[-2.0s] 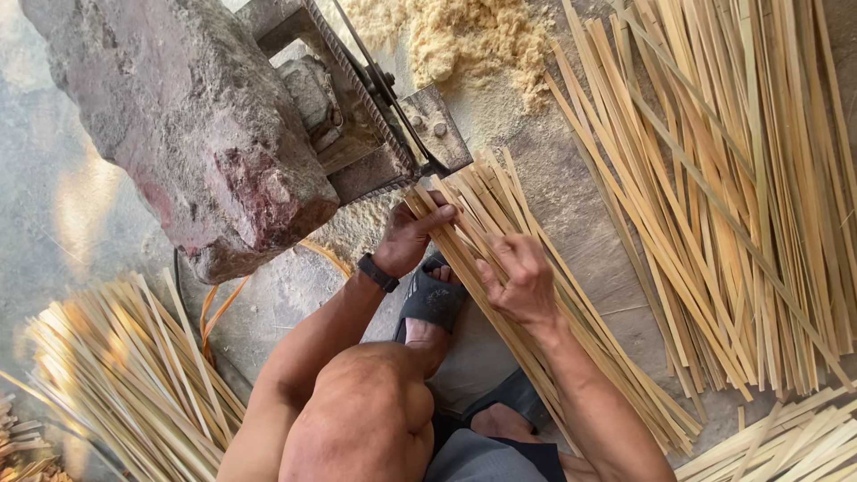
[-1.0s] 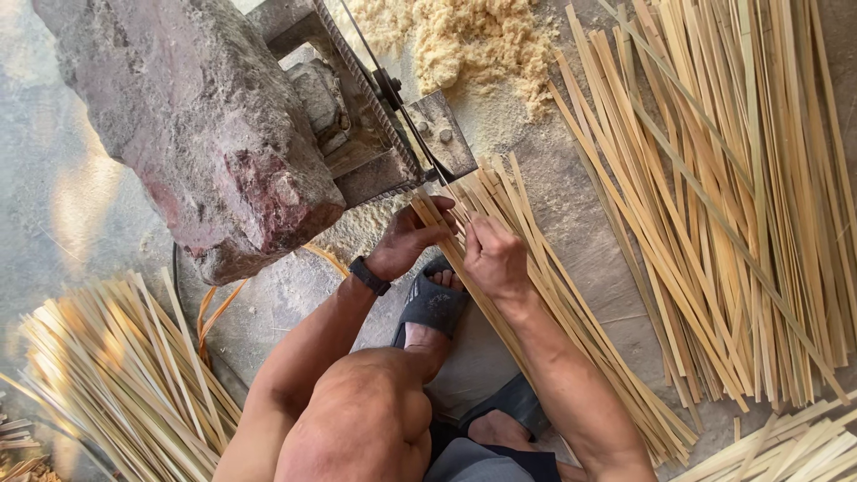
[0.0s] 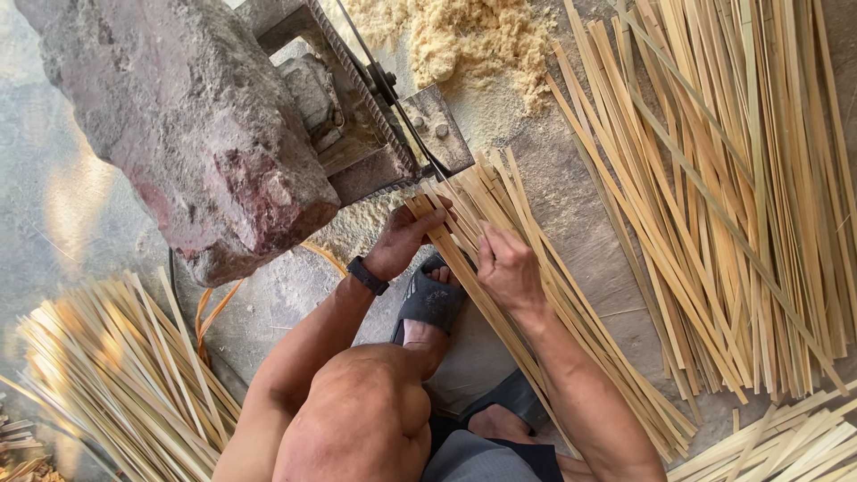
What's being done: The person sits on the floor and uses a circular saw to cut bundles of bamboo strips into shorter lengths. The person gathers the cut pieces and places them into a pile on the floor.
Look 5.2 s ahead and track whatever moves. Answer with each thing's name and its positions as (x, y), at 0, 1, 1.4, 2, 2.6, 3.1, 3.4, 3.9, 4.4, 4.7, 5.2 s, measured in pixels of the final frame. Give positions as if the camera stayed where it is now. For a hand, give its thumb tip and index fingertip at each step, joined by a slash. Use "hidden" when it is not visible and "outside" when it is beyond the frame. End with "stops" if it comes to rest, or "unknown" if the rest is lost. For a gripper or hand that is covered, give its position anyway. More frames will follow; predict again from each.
left hand: (439, 213)/(449, 204) (443, 220)/(445, 206) (445, 215)/(449, 208) (436, 210)/(438, 204) (448, 212)/(453, 201) (443, 218)/(444, 212) (452, 219)/(452, 202) (438, 205)/(449, 199) (451, 208)/(456, 209) (450, 229)/(456, 218) (450, 211)/(450, 212)
right hand: (481, 235)/(480, 219) (459, 213)/(459, 201) (493, 261)/(498, 241) (458, 216)/(459, 198) (481, 238)/(481, 224) (484, 242)/(487, 227) (479, 264)/(481, 249) (463, 211)/(461, 195) (486, 254)/(490, 235) (462, 214)/(462, 201) (484, 263)/(493, 238)

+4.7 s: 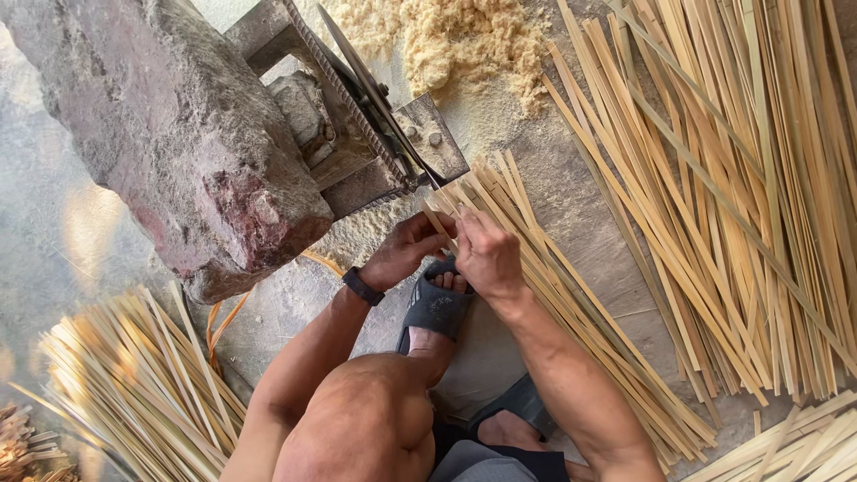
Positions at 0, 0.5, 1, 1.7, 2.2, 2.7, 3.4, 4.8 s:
thick bundle of bamboo strips: hidden hidden hidden hidden hidden hidden (801, 150) (843, 201)
left hand: (446, 236)/(453, 224) (446, 218)/(447, 219) (435, 260)/(445, 240) (458, 279)/(449, 254) (450, 277)/(448, 271) (455, 292)/(462, 285) (453, 295)/(464, 278) (676, 246)/(643, 161)
right hand: (459, 220)/(458, 207) (481, 269)/(489, 244) (454, 215)/(455, 203) (602, 241)/(663, 213) (650, 251)/(726, 209) (643, 256)/(706, 212) (726, 229)/(826, 183) (837, 264)/outside

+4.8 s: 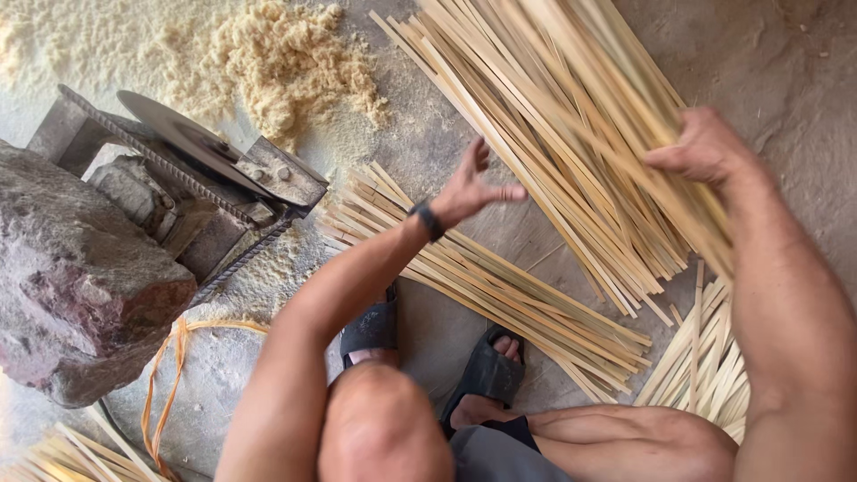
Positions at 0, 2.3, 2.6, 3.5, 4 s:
thick bundle of bamboo strips: (629, 114) (551, 69) (512, 66) (423, 356) (426, 346)
pile of cut bamboo strips: (485, 278) (485, 278) (485, 278) (477, 279) (484, 251)
right hand: (644, 163)/(655, 142) (463, 215)/(554, 27) (446, 133)/(483, 86) (449, 300)/(458, 241) (449, 269)/(463, 216)

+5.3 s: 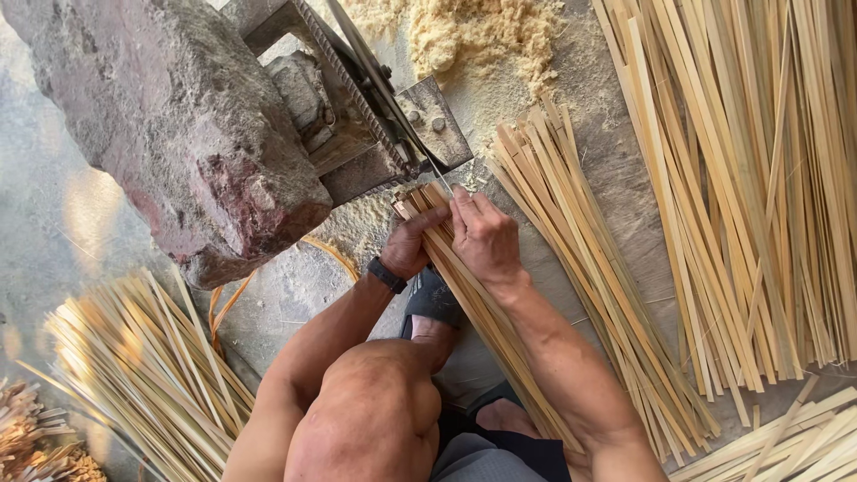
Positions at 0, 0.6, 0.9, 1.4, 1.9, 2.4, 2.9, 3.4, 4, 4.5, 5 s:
right hand: (453, 205)/(456, 189) (492, 236)/(491, 222) (457, 204)/(457, 197) (488, 252)/(492, 231) (487, 244)/(485, 230) (447, 196)/(451, 182) (489, 235)/(496, 216) (493, 255)/(494, 248) (456, 206)/(457, 186) (490, 263)/(493, 235) (488, 232)/(486, 211)

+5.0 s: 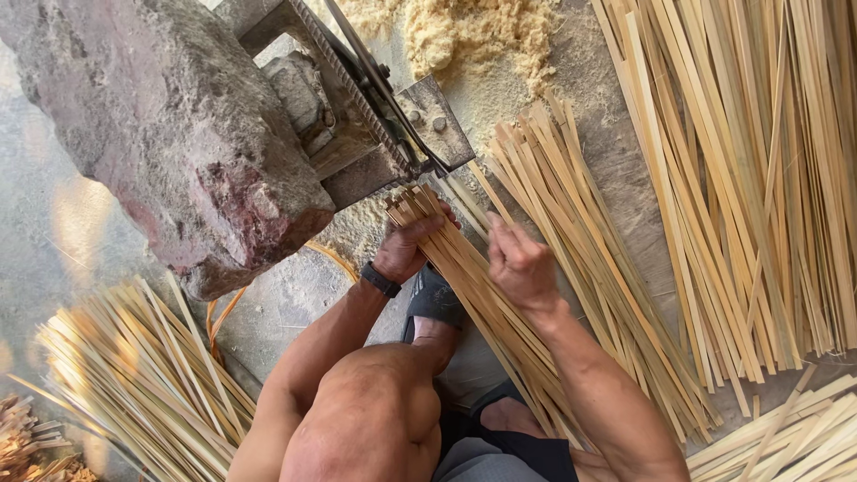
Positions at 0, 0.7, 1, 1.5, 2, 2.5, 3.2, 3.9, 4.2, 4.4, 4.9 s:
thick bundle of bamboo strips: (487, 311) (490, 313) (488, 316) (490, 311) (492, 306) (491, 306) (475, 297) stops
left hand: (440, 220)/(443, 208) (445, 212)/(449, 204) (425, 216)/(434, 208) (432, 218)/(442, 194) (437, 207)/(436, 192) (435, 209)/(444, 202) (437, 206)/(439, 195) stops
right hand: (492, 233)/(489, 213) (491, 248)/(498, 235) (470, 218)/(470, 201) (476, 223)/(474, 211) (481, 281)/(492, 259) (491, 244)/(493, 237) (437, 183)/(451, 190) (459, 204)/(460, 189) (479, 216)/(481, 207) (477, 255)/(484, 236) (464, 212)/(464, 196)

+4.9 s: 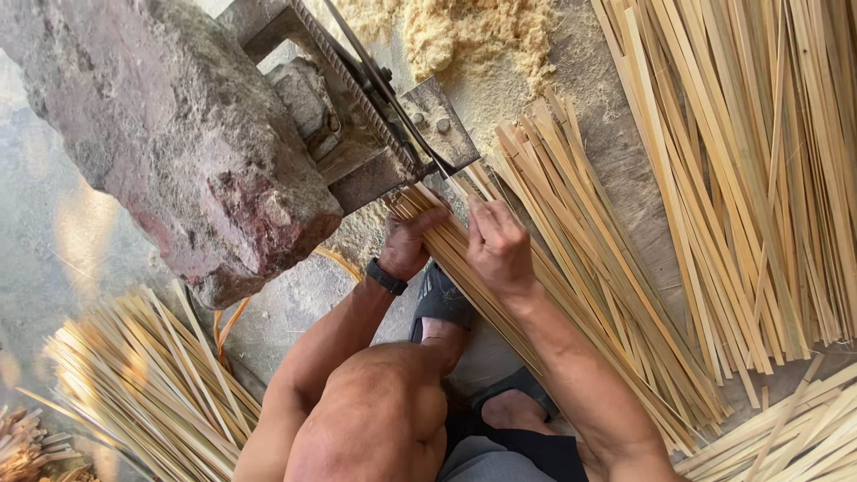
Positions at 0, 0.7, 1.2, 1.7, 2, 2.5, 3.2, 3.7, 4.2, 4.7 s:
thick bundle of bamboo strips: (487, 301) (504, 309) (499, 305) (492, 305) (487, 301) (499, 305) (492, 308) (500, 304) (497, 308) (496, 313)
left hand: (442, 212)/(439, 198) (447, 215)/(445, 194) (452, 213)/(451, 203) (448, 216)/(445, 194) (452, 213)/(451, 199) (453, 215)/(461, 205) (443, 220)/(446, 197) (448, 217)/(445, 196) (449, 220)/(456, 206) (434, 231)/(437, 211)
right hand: (471, 213)/(470, 197) (488, 229)/(488, 213) (502, 235)/(508, 215) (476, 222)/(478, 208) (465, 207)/(467, 193) (493, 255)/(490, 246) (477, 217)/(480, 206) (509, 238)/(506, 225) (492, 264)/(491, 256) (503, 242)/(504, 232)

